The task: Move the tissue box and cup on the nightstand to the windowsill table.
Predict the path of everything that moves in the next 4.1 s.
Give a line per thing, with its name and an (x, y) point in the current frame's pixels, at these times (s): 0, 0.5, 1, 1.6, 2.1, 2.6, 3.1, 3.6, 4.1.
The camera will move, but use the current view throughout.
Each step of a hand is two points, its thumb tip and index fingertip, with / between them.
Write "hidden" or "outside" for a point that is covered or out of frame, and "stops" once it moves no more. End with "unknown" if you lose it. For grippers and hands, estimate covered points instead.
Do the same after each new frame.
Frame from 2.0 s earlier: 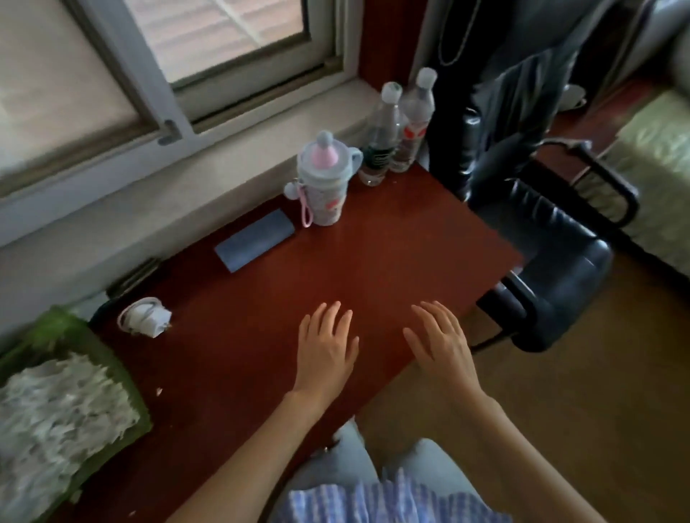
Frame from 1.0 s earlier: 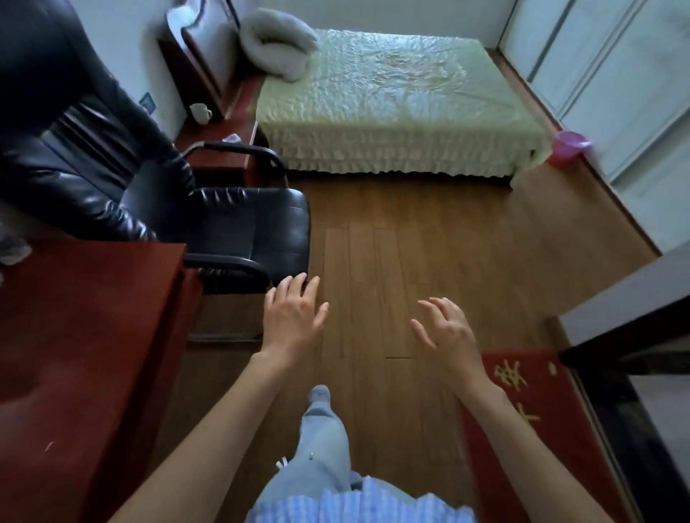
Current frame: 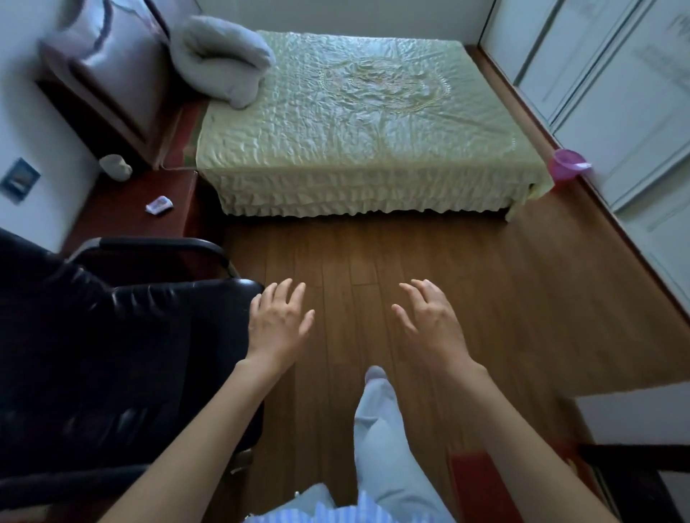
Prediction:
small purple and white tissue pack: (158, 205) (158, 205) (158, 205) (158, 205) (158, 205) (158, 205) (157, 204) (165, 200) (151, 188)
left hand: (310, 309)/(298, 282) (318, 189)/(301, 175) (256, 156)/(239, 148) (194, 135)/(175, 134) (180, 138)/(163, 143) (164, 175)/(149, 182) (163, 198)/(145, 208) (162, 198)/(154, 202) (149, 188)/(142, 188)
right hand: (397, 306)/(406, 285) (389, 166)/(392, 155) (305, 124)/(305, 117) (223, 98)/(221, 97) (187, 96)/(183, 100) (164, 138)/(160, 140) (143, 160)/(138, 162) (139, 161)/(134, 160) (125, 168)/(129, 169)

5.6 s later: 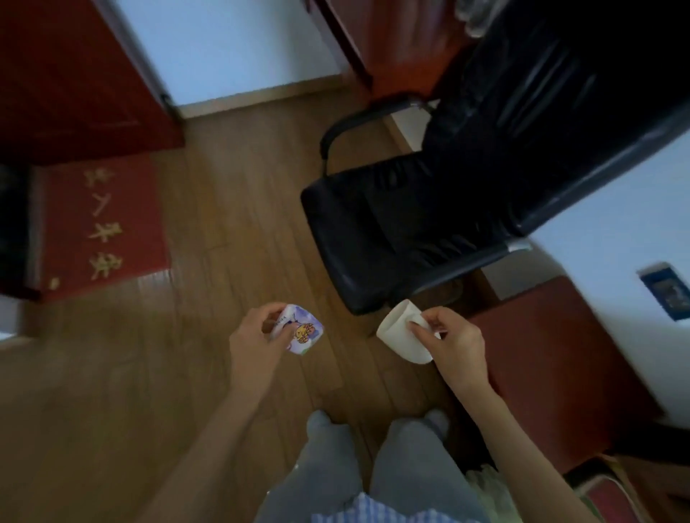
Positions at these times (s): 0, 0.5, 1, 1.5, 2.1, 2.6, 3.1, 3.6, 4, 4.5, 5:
small purple and white tissue pack: (300, 329) (167, 286) (137, 131) (156, 19) outside outside outside outside outside outside outside
white ceramic mug: (408, 332) (261, 251) (233, 128) (241, 41) outside outside outside outside outside outside outside
left hand: (290, 325)/(291, 307) (154, 281)/(148, 263) (130, 127)/(121, 108) (151, 17)/outside outside outside outside outside outside outside outside
right hand: (412, 327)/(420, 323) (256, 235)/(264, 231) (226, 107)/(234, 105) (232, 16)/(236, 15) outside outside outside outside outside outside outside

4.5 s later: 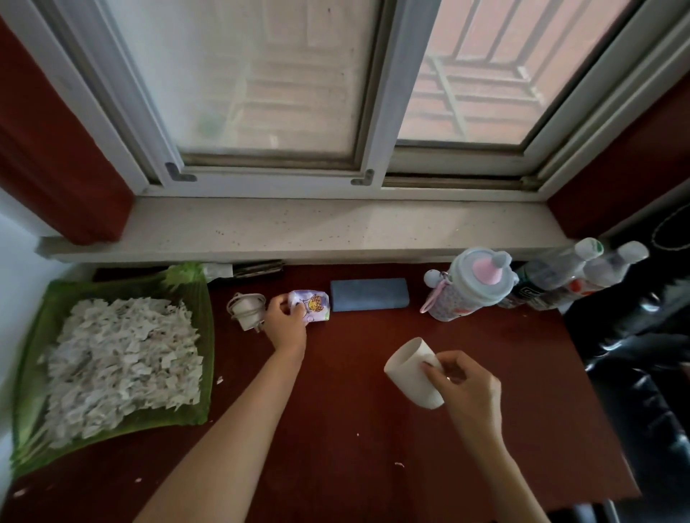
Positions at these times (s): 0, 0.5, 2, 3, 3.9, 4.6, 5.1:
white ceramic mug: (416, 373) (435, 372) (527, 359) (543, 381) (512, 331) (506, 325) (506, 325)
left hand: (302, 308)/(296, 298) (306, 303)/(293, 297) (408, 445)/(398, 401) (411, 442)/(400, 398) (403, 449)/(395, 403) (408, 446)/(399, 401) (410, 442)/(401, 400)
right hand: (426, 367)/(429, 367) (442, 367)/(448, 366) (542, 356)/(548, 361) (548, 412)/(551, 416) (519, 354)/(521, 362) (503, 360)/(519, 350) (519, 435)/(519, 419)

